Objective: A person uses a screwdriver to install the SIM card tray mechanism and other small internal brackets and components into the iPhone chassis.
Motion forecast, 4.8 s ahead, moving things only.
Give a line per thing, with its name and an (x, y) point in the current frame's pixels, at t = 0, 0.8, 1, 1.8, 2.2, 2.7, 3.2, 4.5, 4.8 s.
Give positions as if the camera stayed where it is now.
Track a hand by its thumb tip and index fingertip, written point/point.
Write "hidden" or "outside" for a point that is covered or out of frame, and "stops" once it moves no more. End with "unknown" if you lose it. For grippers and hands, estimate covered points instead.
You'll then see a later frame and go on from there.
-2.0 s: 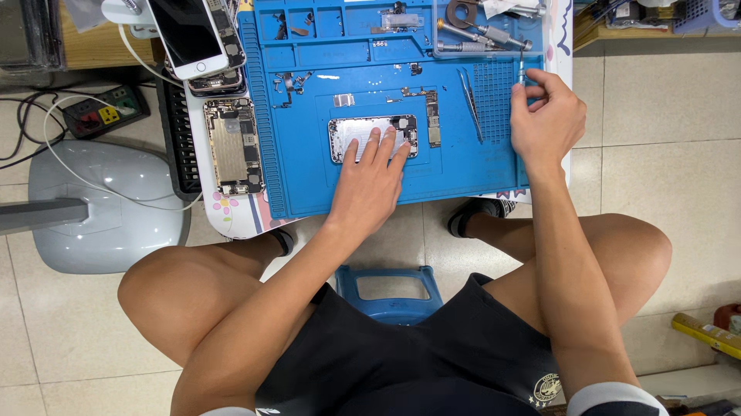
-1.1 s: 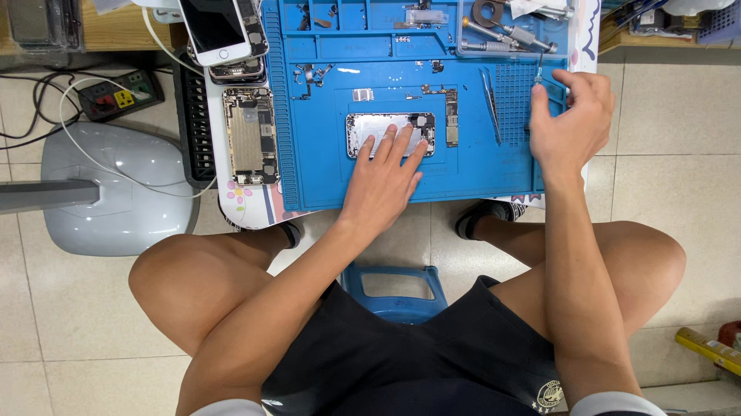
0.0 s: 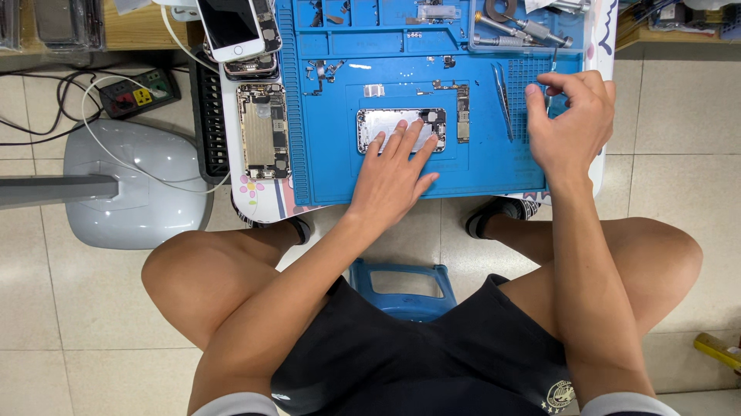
curved metal tweezers: (504, 102) (504, 102) (504, 102) (503, 99) (484, 82) (471, 42) (454, 46) (464, 50) (476, 92)
left hand: (437, 175)/(435, 136) (436, 184)/(432, 135) (435, 181)/(432, 136) (430, 183)/(429, 143) (427, 176)/(427, 145) (422, 169)/(425, 141) (421, 171)/(424, 142) (421, 173)/(425, 141) (411, 166)/(418, 147)
right hand: (535, 84)/(537, 81) (531, 82)/(532, 80) (521, 87)/(522, 86) (504, 101)/(509, 102) (479, 84)/(483, 77) (461, 42)/(464, 32) (443, 42)/(444, 38) (454, 48)/(452, 47) (481, 93)/(469, 89)

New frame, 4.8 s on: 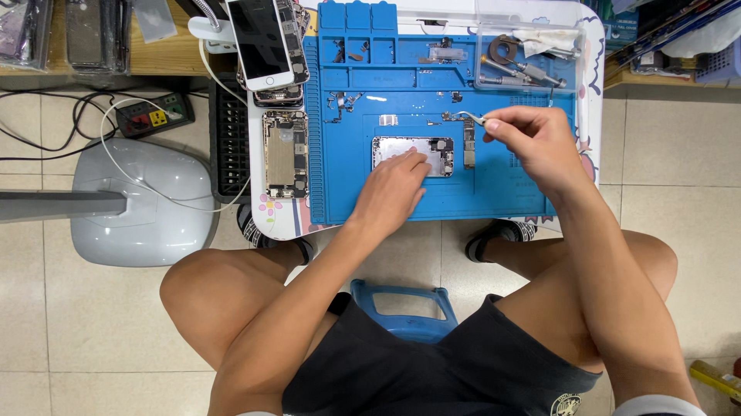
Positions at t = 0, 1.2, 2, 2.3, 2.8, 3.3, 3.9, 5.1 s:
curved metal tweezers: (486, 124) (476, 175) (477, 171) (475, 172) (475, 175) (476, 175) (487, 164) (497, 164)
silver iPhone chassis: (412, 155) (412, 155) (412, 155) (412, 155) (412, 155) (412, 155) (415, 157) (426, 169)
left hand: (421, 189)/(429, 171) (420, 178)/(422, 174) (421, 176)/(424, 177) (422, 177)/(424, 176) (421, 176)/(424, 176) (421, 177)/(425, 174) (416, 178)/(427, 142) (425, 166)/(441, 161)
right hand: (490, 125)/(480, 120) (465, 176)/(462, 174) (469, 174)/(467, 170) (467, 178)/(465, 170) (466, 179)/(465, 174) (466, 177)/(465, 173) (481, 165)/(481, 162) (493, 163)/(490, 159)

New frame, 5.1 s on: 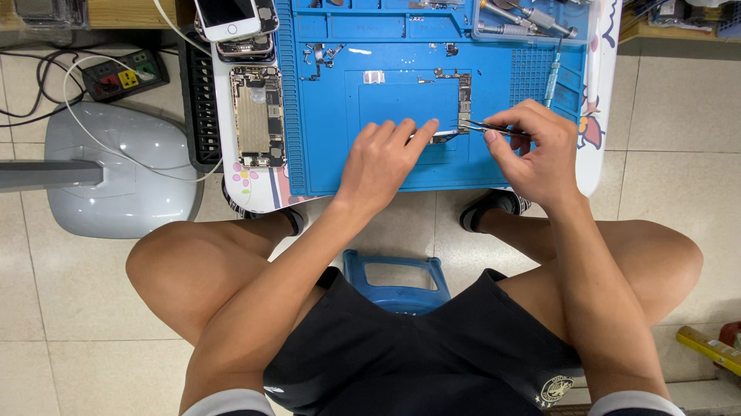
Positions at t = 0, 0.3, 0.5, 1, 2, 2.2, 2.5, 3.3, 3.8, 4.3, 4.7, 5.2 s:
curved metal tweezers: (493, 129) (492, 129) (491, 126) (513, 105) (467, 145) (466, 154) (461, 155) (456, 147) (453, 148) (452, 147) (457, 148) (454, 153)
silver iPhone chassis: (416, 135) (416, 133) (416, 132) (414, 129) (413, 120) stops
left hand: (413, 132)/(431, 126) (407, 129)/(429, 119) (403, 129)/(428, 115) (401, 125)/(428, 112) (399, 118)/(417, 105) (398, 119)/(417, 107) (402, 116)/(416, 108) stops
right hand: (489, 128)/(486, 124) (488, 130)/(485, 125) (491, 125)/(486, 121) (526, 99)/(507, 90) (450, 152)/(453, 138) (450, 153)/(449, 145) (439, 143)/(437, 141) (439, 132)/(434, 136) (436, 130)/(431, 137) (435, 131)/(431, 137) (439, 131)/(435, 136) (428, 143)/(424, 144)

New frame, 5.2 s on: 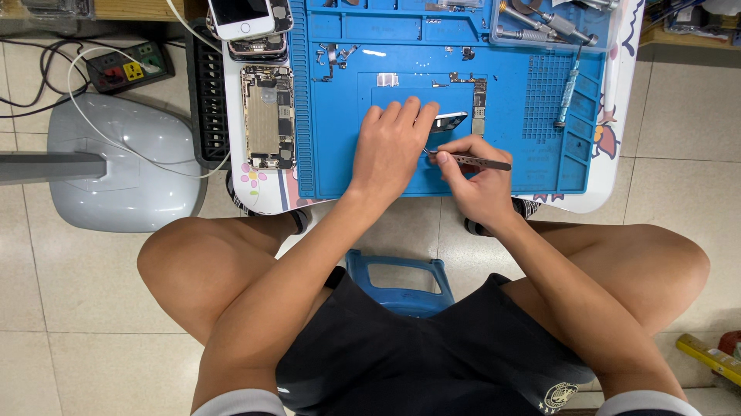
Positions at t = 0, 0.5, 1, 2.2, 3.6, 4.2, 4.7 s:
curved metal tweezers: (469, 159) (475, 154) (476, 157) (507, 44) (501, 41) (511, 102) (496, 116)
left hand: (417, 118)/(430, 109) (415, 119)/(431, 109) (416, 118)/(431, 110) (412, 118)/(430, 104) (426, 136)/(433, 104) (430, 109)/(434, 103) (433, 121)/(440, 111)
right hand: (442, 149)/(438, 149) (448, 143)/(443, 143) (451, 157)/(447, 160) (491, 40)/(489, 32) (488, 37)/(487, 32) (489, 101)/(485, 95) (479, 116)/(473, 110)

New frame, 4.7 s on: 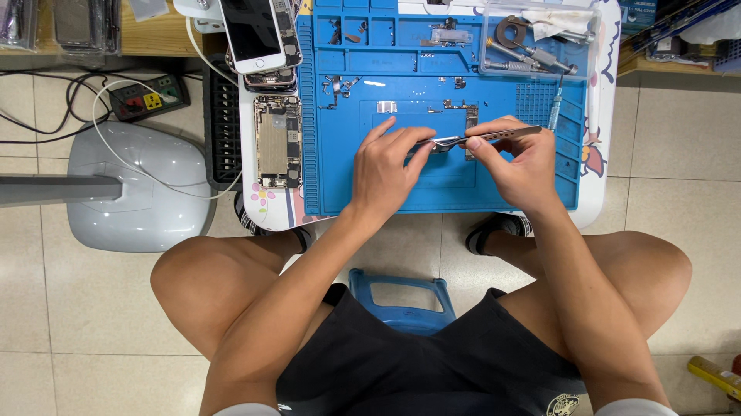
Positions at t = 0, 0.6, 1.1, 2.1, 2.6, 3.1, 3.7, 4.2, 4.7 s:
curved metal tweezers: (486, 138) (485, 137) (486, 155) (483, 154) stops
right hand: (470, 138)/(465, 133) (469, 139)/(462, 132) (469, 149)/(463, 149) stops

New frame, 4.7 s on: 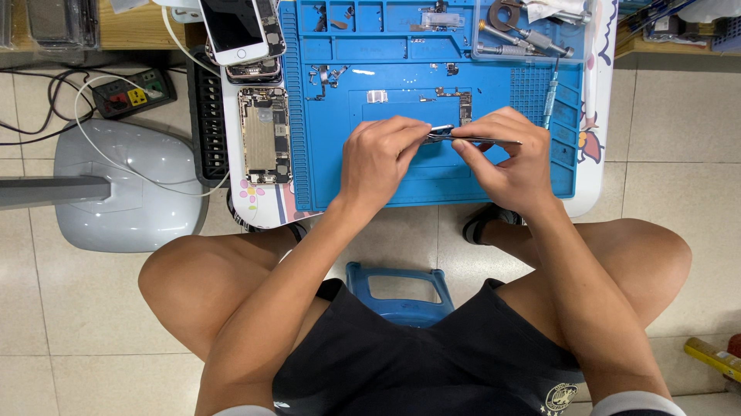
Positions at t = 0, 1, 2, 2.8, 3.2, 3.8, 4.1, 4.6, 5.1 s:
curved metal tweezers: (475, 140) (482, 138) (465, 155) stops
left hand: (419, 134)/(431, 128) (412, 133)/(427, 119) stops

